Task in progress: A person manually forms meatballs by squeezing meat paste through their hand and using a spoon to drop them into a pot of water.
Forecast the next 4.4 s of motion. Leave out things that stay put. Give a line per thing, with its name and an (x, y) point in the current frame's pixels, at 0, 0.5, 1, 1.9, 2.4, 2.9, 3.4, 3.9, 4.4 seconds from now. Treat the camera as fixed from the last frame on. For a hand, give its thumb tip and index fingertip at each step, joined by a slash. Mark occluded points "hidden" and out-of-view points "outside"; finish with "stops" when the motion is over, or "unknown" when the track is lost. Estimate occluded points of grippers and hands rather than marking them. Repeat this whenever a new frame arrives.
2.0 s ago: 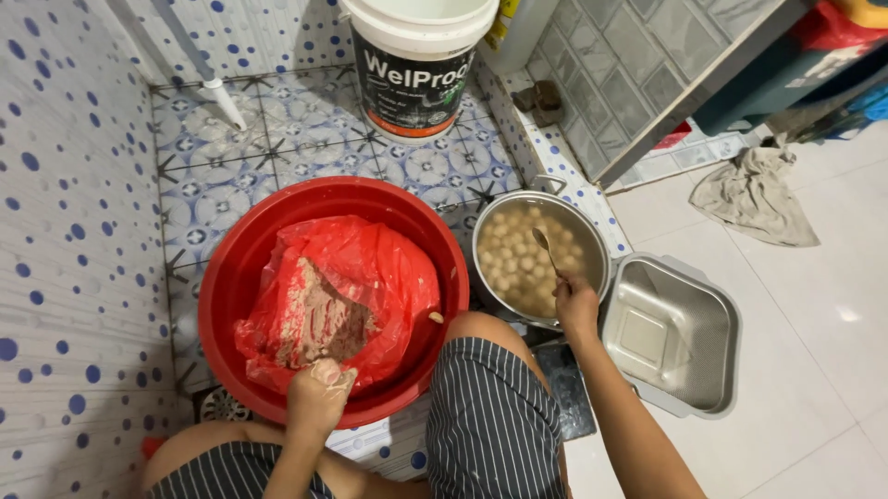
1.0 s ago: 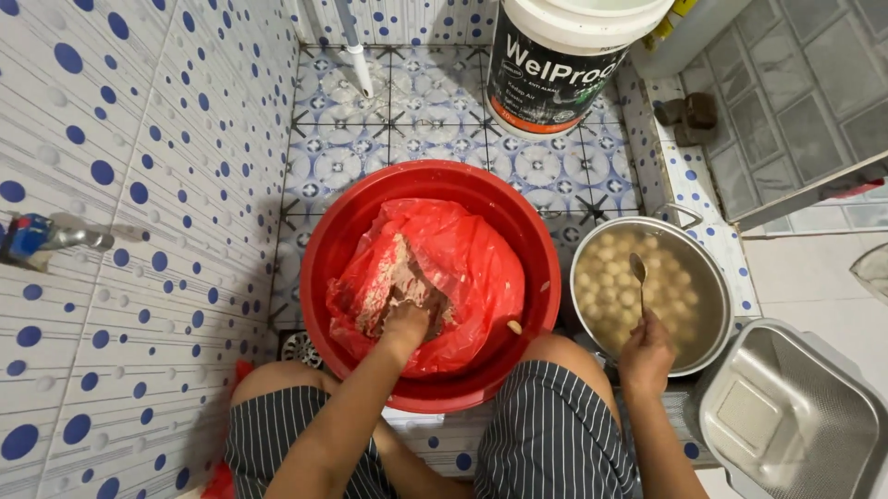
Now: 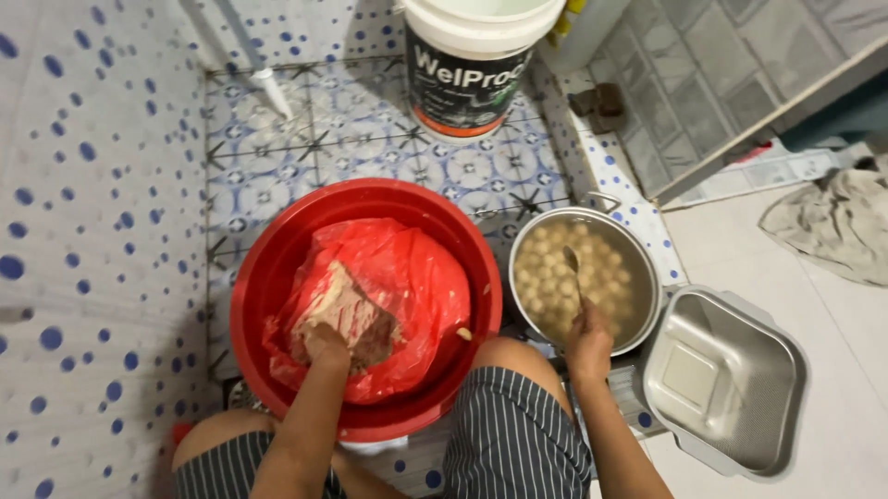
metal spoon: (577, 277) (577, 280) (581, 282) (421, 325) stops
handful of meat paste: (323, 334) (324, 346) (350, 356) (323, 354) (329, 356) (339, 369) (341, 366) (350, 374) (338, 373)
left hand: (332, 334)/(334, 339) (335, 352)/(327, 352) (372, 374)/(356, 347) (330, 337)/(326, 321) (308, 325)/(339, 342) (360, 344)/(349, 347) (343, 338)/(355, 340) (375, 354)/(361, 360) (365, 352)/(359, 341)
right hand: (583, 316)/(582, 299) (583, 318)/(582, 301) (586, 318)/(585, 302) (448, 363)/(437, 343) stops

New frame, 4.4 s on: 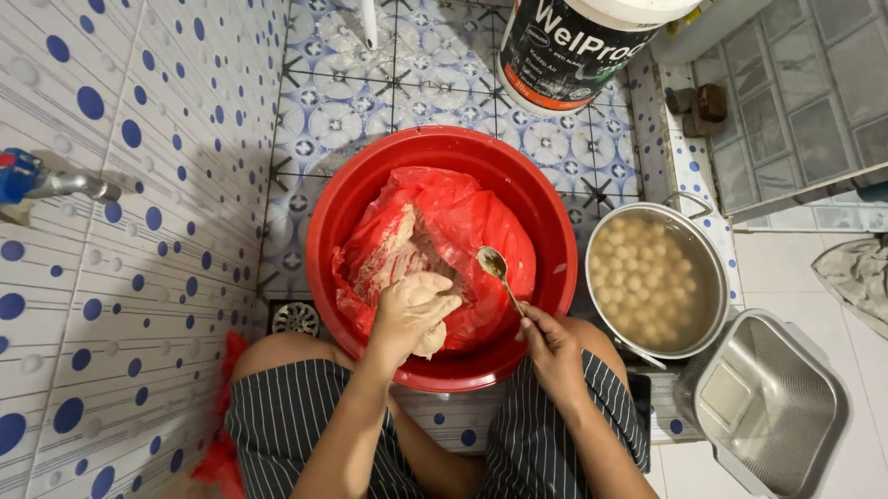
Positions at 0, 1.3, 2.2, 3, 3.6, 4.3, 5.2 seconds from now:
metal spoon: (504, 281) (453, 294) (480, 309) (697, 299) (484, 318) (466, 319) (487, 293)
handful of meat paste: (425, 313) (428, 322) (411, 301) (415, 312) (436, 305) (409, 278) (421, 296)
meatball: hidden (415, 297) (461, 287) hidden hidden hidden hidden
left hand: (457, 298)/(449, 286) (460, 307)/(435, 277) (431, 299)/(424, 307) (431, 299)/(423, 309) (448, 266)/(429, 275) (427, 261)/(421, 259) (419, 264)/(430, 285)
right hand: (525, 322)/(517, 306) (497, 342)/(486, 314) (519, 342)/(502, 332) (697, 326)/(694, 316) (519, 350)/(507, 341) (503, 346)/(489, 339) (510, 327)/(501, 317)

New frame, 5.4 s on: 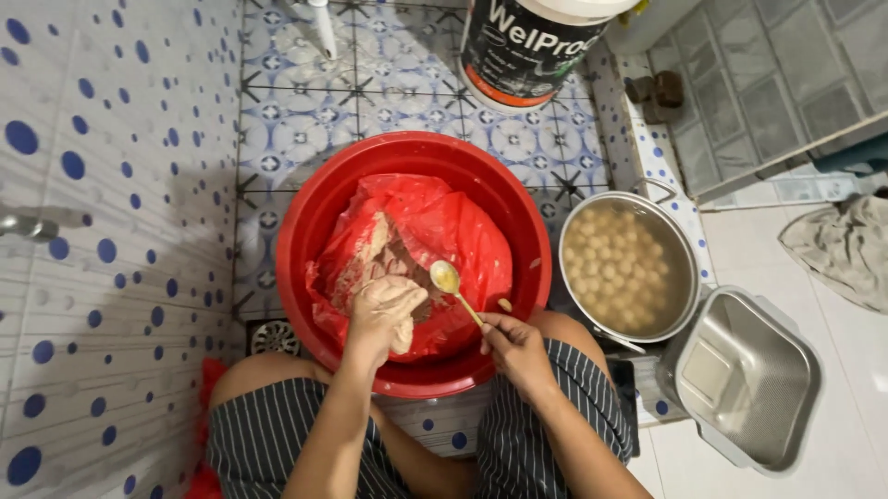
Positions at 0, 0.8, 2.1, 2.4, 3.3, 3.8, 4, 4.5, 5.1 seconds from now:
metal spoon: (458, 295) (459, 295) (459, 294) (459, 295) (461, 291) (430, 295) (424, 298) (417, 311) (514, 278)
handful of meat paste: (394, 309) (394, 313) (399, 315) (395, 319) (396, 316) (402, 320) (404, 325) (400, 328) (386, 310)
meatball: hidden hidden hidden hidden hidden (397, 300) (393, 300) (391, 298) (499, 256)
left hand: (421, 291)/(413, 286) (426, 296)/(416, 287) (428, 305)/(416, 305) (413, 290)/(412, 301) (420, 302)/(407, 304) (437, 310)/(422, 286) (433, 311)/(380, 278) (423, 307)/(411, 283) (406, 290)/(396, 300)
right hand: (484, 326)/(475, 317) (485, 326)/(474, 316) (484, 326)/(473, 315) (483, 326)/(473, 316) (489, 325)/(480, 314) (472, 342)/(461, 315) (470, 343)/(455, 314) (454, 349)/(439, 325) (542, 314)/(531, 309)

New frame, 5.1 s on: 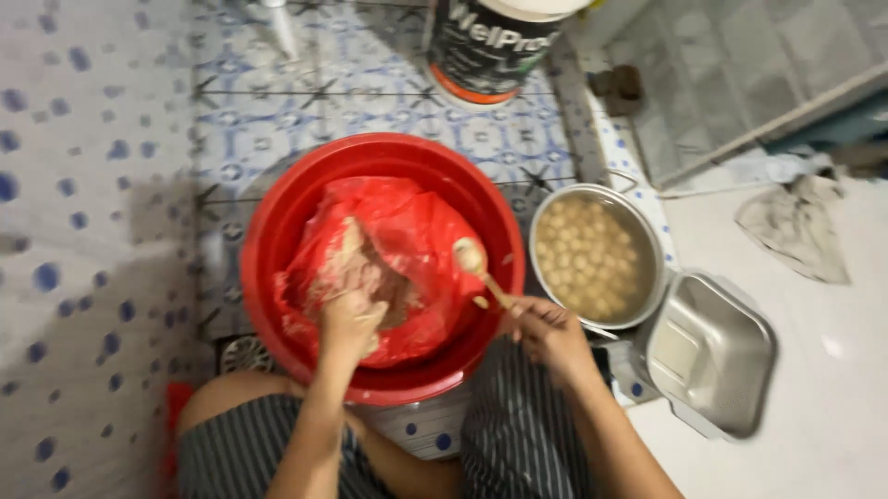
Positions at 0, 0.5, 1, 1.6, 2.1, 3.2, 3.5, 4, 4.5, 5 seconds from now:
metal spoon: (486, 277) (630, 259) (622, 255) (430, 336) (432, 326) (444, 294) stops
handful of meat paste: (359, 317) (362, 322) (372, 320) (383, 320) (374, 299) (373, 314) (375, 322) stops
meatball: (469, 256) (623, 240) hidden hidden hidden hidden hidden hidden hidden hidden
left hand: (379, 296)/(369, 307) (376, 302)/(364, 314) (396, 305)/(374, 319) (391, 295)/(383, 288) (403, 293)/(400, 292) (391, 294)/(389, 300) (408, 309)/(390, 306) (388, 300)/(390, 309) (398, 303)/(389, 309) (404, 303)/(401, 302)
right hand: (514, 311)/(504, 307) (637, 285)/(632, 275) (626, 277)/(622, 258) (470, 356)/(448, 350) (463, 342)/(447, 340) (474, 324)/(462, 316) stops

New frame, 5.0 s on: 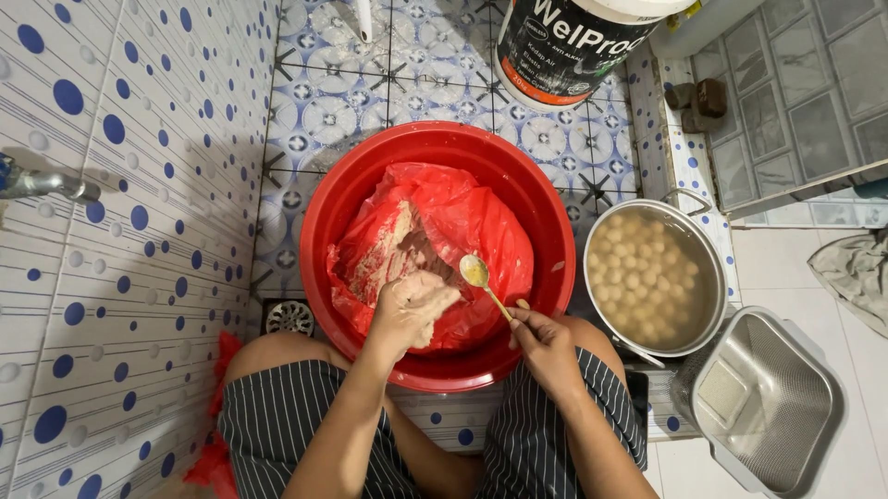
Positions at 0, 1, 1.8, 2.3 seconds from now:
metal spoon: (488, 290) (483, 287) (445, 297) (450, 311)
meatball: hidden hidden (411, 288) (428, 294)
left hand: (449, 291)/(445, 290) (454, 301)/(446, 286) (452, 297)/(431, 267) (430, 302)/(429, 292)
right hand: (513, 322)/(504, 311) (514, 330)/(505, 310) (482, 344)/(470, 314) (492, 343)/(476, 331)

